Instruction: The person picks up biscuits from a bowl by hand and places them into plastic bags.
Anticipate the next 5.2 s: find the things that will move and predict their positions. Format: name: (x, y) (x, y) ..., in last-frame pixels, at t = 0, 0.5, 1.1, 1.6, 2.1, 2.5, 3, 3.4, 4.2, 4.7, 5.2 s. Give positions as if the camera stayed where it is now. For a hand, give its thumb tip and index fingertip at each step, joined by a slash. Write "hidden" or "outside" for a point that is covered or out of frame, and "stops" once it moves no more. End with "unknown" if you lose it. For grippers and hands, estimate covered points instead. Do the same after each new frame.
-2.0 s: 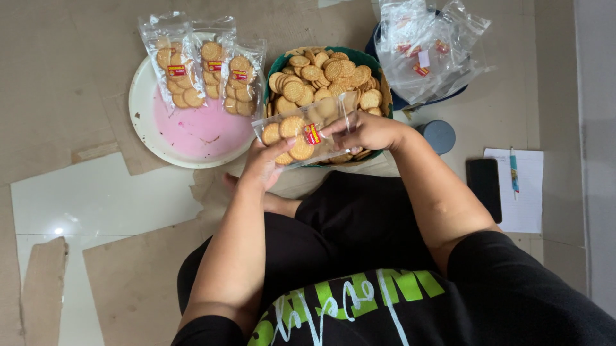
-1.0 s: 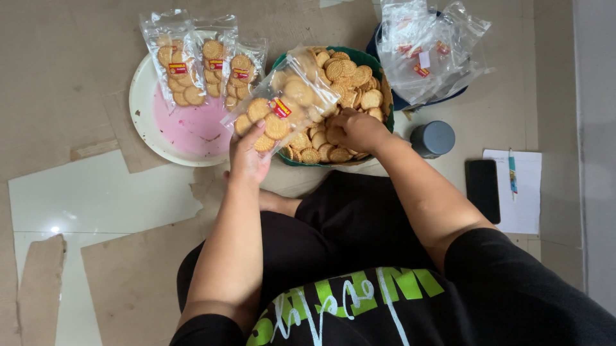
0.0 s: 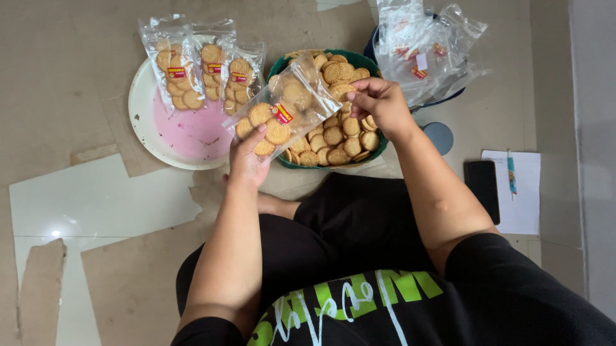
clear zip bag of biscuits with red label: (283, 108) (289, 115) (293, 122) (295, 129) (297, 133) (299, 130) (299, 129) (303, 126) (312, 127) (300, 114) (288, 105)
round golden biscuit: (342, 92) (351, 79) (336, 102) (329, 118) (324, 134) (316, 127) (306, 122) (304, 120) (314, 120) (303, 114) (288, 105)
left hand: (264, 126)/(256, 119) (266, 133)/(268, 122) (276, 134)/(269, 125) (282, 138)/(275, 127) (284, 139)/(278, 130) (285, 138)/(278, 129) (289, 138)/(281, 130) (290, 137)/(285, 129) (245, 117)/(286, 119) (278, 129)/(273, 121) (269, 124)/(262, 120)
right hand: (350, 96)/(351, 90) (357, 88)/(362, 73) (343, 103)/(342, 83) (338, 118)/(336, 100) (353, 122)/(335, 120) (340, 123)/(329, 117) (330, 138)/(319, 115) (326, 133)/(321, 118) (337, 129)/(333, 117) (352, 91)/(349, 86) (333, 156)/(340, 150)

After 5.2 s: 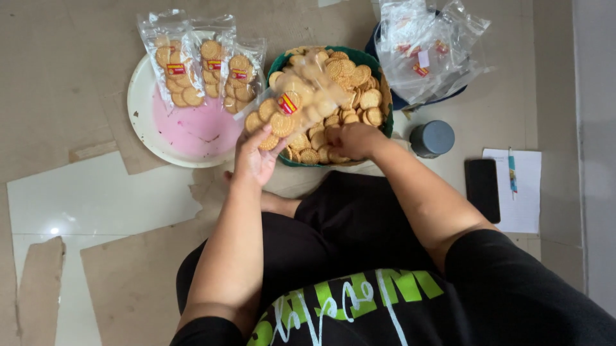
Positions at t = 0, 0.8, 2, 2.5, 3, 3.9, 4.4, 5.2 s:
clear zip bag of biscuits with red label: (290, 103) (289, 103) (302, 121) (306, 130) (310, 128) (326, 158) stops
round golden biscuit: (290, 103) (289, 104) (304, 120) (312, 128) (312, 127) hidden hidden hidden
round golden biscuit: hidden (351, 101) (340, 118) (335, 135) (337, 134) (347, 147) (336, 152) (334, 156)
left hand: (271, 122)/(264, 118) (271, 126)/(263, 120) (283, 134)/(271, 124) (290, 139)/(280, 125) (301, 143)/(267, 109) (315, 172)/(311, 164) (321, 172)/(314, 153) (322, 175)/(318, 142)
right hand: (334, 155)/(342, 149) (357, 98)/(359, 95) (349, 99)/(345, 100) (341, 132)/(338, 132) (341, 126)/(337, 128) (351, 144)/(344, 139) (346, 154)/(344, 148) (339, 151)/(341, 149)

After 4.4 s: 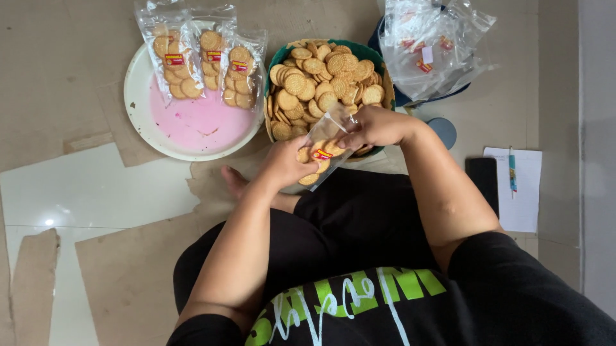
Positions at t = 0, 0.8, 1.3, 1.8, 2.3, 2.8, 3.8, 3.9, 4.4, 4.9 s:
clear zip bag of biscuits with red label: (322, 150) (321, 152) (319, 148) (297, 129) (276, 120) (282, 127) (293, 134) (294, 133) (298, 138) (300, 140)
left hand: (320, 167)/(312, 148) (321, 170)/(316, 137) (321, 162)/(314, 141) (293, 140)/(287, 127) (279, 130)/(273, 123) (278, 137)/(281, 125) (296, 140)/(290, 127) (297, 142)/(291, 128) (297, 147)/(294, 132) (298, 148)/(296, 135)
right hand: (345, 149)/(343, 143) (338, 146)/(340, 144) (335, 140)/(334, 134) (434, 177)/(435, 169) (511, 244)/(517, 228) (377, 84)/(383, 73) (349, 103)/(356, 88) (354, 97)/(360, 92) (370, 72)/(373, 69) (357, 81)/(365, 72)

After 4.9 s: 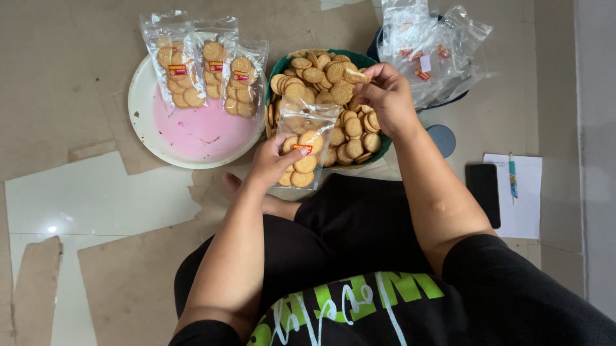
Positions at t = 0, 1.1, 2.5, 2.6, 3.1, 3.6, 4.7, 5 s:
clear zip bag of biscuits with red label: (304, 145) (311, 154) stops
round golden biscuit: (356, 76) (335, 109) (332, 121) (331, 126) (323, 143) (318, 142) hidden hidden
left hand: (302, 154)/(300, 141) (315, 165)/(311, 148) (317, 162)/(315, 144) (318, 163)/(315, 145) (321, 166)/(317, 150) (322, 166)/(315, 156) (320, 154)/(319, 141) (317, 148)/(316, 142)
right hand: (359, 88)/(367, 79) (336, 110)/(336, 96) (341, 118)/(333, 112) (342, 120)/(334, 114) (340, 143)/(330, 134) (331, 146)/(327, 130) (326, 148)/(328, 140) (323, 139)/(321, 128)

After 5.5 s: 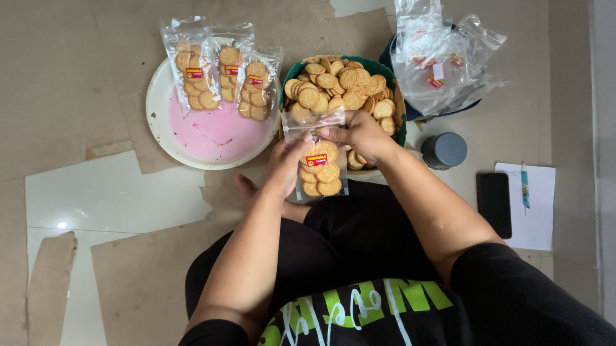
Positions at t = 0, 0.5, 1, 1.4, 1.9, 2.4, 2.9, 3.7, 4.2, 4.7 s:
left hand: (314, 139)/(312, 143) (311, 139)/(311, 139) (298, 128)/(304, 135) (299, 129)/(300, 127) (313, 137)/(311, 133) (297, 129)/(294, 138) (308, 131)/(308, 133) (291, 125)/(290, 135) (303, 130)/(303, 129) (310, 130)/(306, 132)
right hand: (321, 134)/(320, 127) (312, 140)/(312, 131) (320, 130)/(323, 129) (329, 116)/(330, 126) (310, 138)/(314, 134) (315, 133)/(325, 132) (321, 119)/(323, 128) (319, 119)/(329, 126) (312, 126)/(314, 127) (309, 135)/(315, 134)

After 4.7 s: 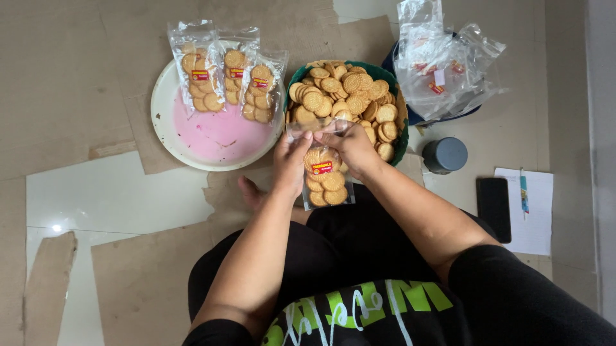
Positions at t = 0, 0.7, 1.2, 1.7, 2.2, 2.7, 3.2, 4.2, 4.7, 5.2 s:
clear zip bag of biscuits with red label: (322, 163) (322, 168) (315, 164) (319, 149) (228, 88) (238, 78) (298, 119) stops
empty clear zip bag with label: (439, 78) (439, 78) (439, 78) (439, 78) (439, 78) (439, 78) (439, 78) (485, 88) (462, 93) (384, 151)
left hand: (311, 132)/(307, 133) (314, 135)/(312, 138) (305, 130)/(302, 134) (291, 123)/(292, 126) (301, 141)/(303, 150) (283, 148)/(295, 148) (275, 152)/(285, 148) (326, 171)/(326, 170) (292, 155)/(296, 153) (315, 141)/(324, 128)
right hand: (310, 137)/(316, 136) (314, 134)/(320, 135) (323, 133)/(327, 134) (341, 121)/(345, 121) (283, 59)/(282, 65) (266, 60)/(270, 59) (330, 73)/(329, 66) (470, 101)/(488, 90) (487, 82)/(480, 78) (397, 119)/(408, 107)

